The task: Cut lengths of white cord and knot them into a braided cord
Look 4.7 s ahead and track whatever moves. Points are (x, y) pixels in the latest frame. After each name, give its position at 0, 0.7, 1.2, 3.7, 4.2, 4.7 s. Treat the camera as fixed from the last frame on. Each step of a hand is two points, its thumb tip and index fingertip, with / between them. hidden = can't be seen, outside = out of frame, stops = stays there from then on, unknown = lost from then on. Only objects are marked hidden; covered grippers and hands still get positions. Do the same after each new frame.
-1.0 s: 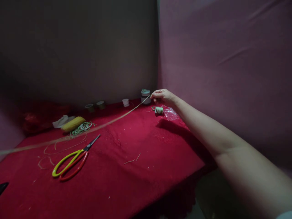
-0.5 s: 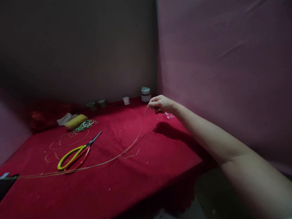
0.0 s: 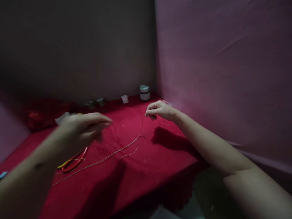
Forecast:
red and yellow handled scissors: (74, 161) (74, 161) (74, 161) (113, 118) (149, 123) (148, 123)
long pale cord: (112, 155) (152, 125) (157, 136) (152, 150) (154, 148) (155, 147)
right hand: (146, 114)/(148, 117) (156, 126)/(154, 129) (157, 132)/(156, 130) (169, 134)/(170, 135) (171, 133)/(172, 135) (172, 133)/(173, 134)

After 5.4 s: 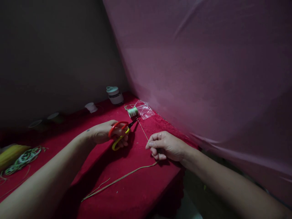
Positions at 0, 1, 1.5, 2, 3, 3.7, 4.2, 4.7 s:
red and yellow handled scissors: (123, 132) (124, 133) (64, 140) (60, 147) (48, 168) stops
long pale cord: (128, 174) (126, 175) (109, 187) (120, 180) (117, 178) (140, 165) (107, 163) (125, 163)
left hand: (125, 134)/(128, 139) (128, 136)/(124, 141) (57, 150)/(65, 142) (108, 128)/(108, 117) (82, 112)/(76, 116) (138, 188)/(140, 187) unknown
right hand: (148, 146)/(149, 147) (149, 146)/(150, 148) (147, 155)/(151, 157) (145, 155)/(148, 156) (146, 152)/(148, 155) (148, 123)/(147, 120) (160, 123)/(160, 118) (159, 133)/(160, 134)

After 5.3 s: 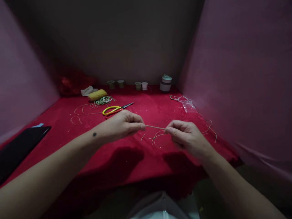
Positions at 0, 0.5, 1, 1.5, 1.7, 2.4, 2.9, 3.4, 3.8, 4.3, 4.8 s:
red and yellow handled scissors: (115, 110) (115, 110) (115, 110) (115, 110) (115, 110) (115, 110) (117, 108) (134, 126) (141, 130) (141, 128) (141, 124)
long pale cord: (155, 127) (169, 135) (182, 131) (178, 130) (178, 130) (183, 129) (187, 129) stops
left hand: (147, 128)/(140, 134) (151, 133)/(145, 140) (141, 135)/(145, 140) (138, 135)/(140, 140) (141, 133)/(143, 138) (124, 110)/(122, 116) (116, 112)/(114, 114) (141, 131)/(139, 135) (144, 139)/(151, 135) (143, 137)/(150, 136) (140, 128)/(146, 133)
right hand: (167, 128)/(168, 135) (182, 127)/(175, 122) (138, 117)/(140, 134) (138, 118)/(138, 133) (140, 120)/(141, 133) (142, 122)/(145, 125) (147, 116)/(149, 119) (155, 108)/(154, 112) (155, 107)/(156, 111) (153, 109)/(153, 113) (152, 111)/(152, 116)

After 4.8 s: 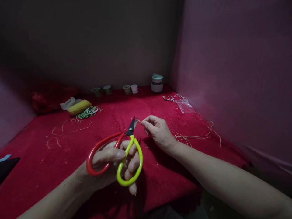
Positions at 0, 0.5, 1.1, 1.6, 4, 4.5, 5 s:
red and yellow handled scissors: (121, 153) (120, 151) (93, 124) (83, 130) stops
long pale cord: (187, 137) (187, 137) (189, 137) (185, 137) (117, 120) (108, 139) (129, 130)
left hand: (125, 154)/(132, 160) (127, 148)/(129, 153) (104, 129)/(95, 137) (119, 129)/(121, 121) unknown
right hand: (142, 122)/(143, 127) (141, 124)/(143, 128) (140, 125)/(143, 129) (137, 129)/(138, 133) (192, 92)/(191, 98) (155, 131)/(152, 130) (153, 145)/(153, 147)

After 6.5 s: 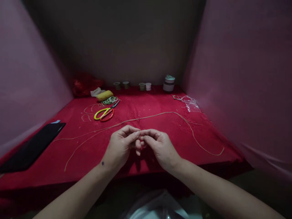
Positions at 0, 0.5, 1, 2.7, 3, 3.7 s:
long pale cord: (141, 118) (141, 118) (141, 118) (147, 115) (151, 114) (157, 114)
right hand: (143, 136)/(138, 136) (125, 159)/(119, 155) (159, 140)/(154, 138) (225, 151)/(219, 148) (227, 149)/(223, 149) (201, 129)/(202, 132)

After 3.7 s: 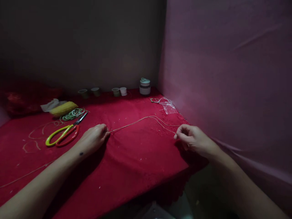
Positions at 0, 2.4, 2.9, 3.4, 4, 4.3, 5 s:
long pale cord: (137, 121) (226, 80) (214, 64) (169, 90) (120, 139) (121, 142) (125, 142)

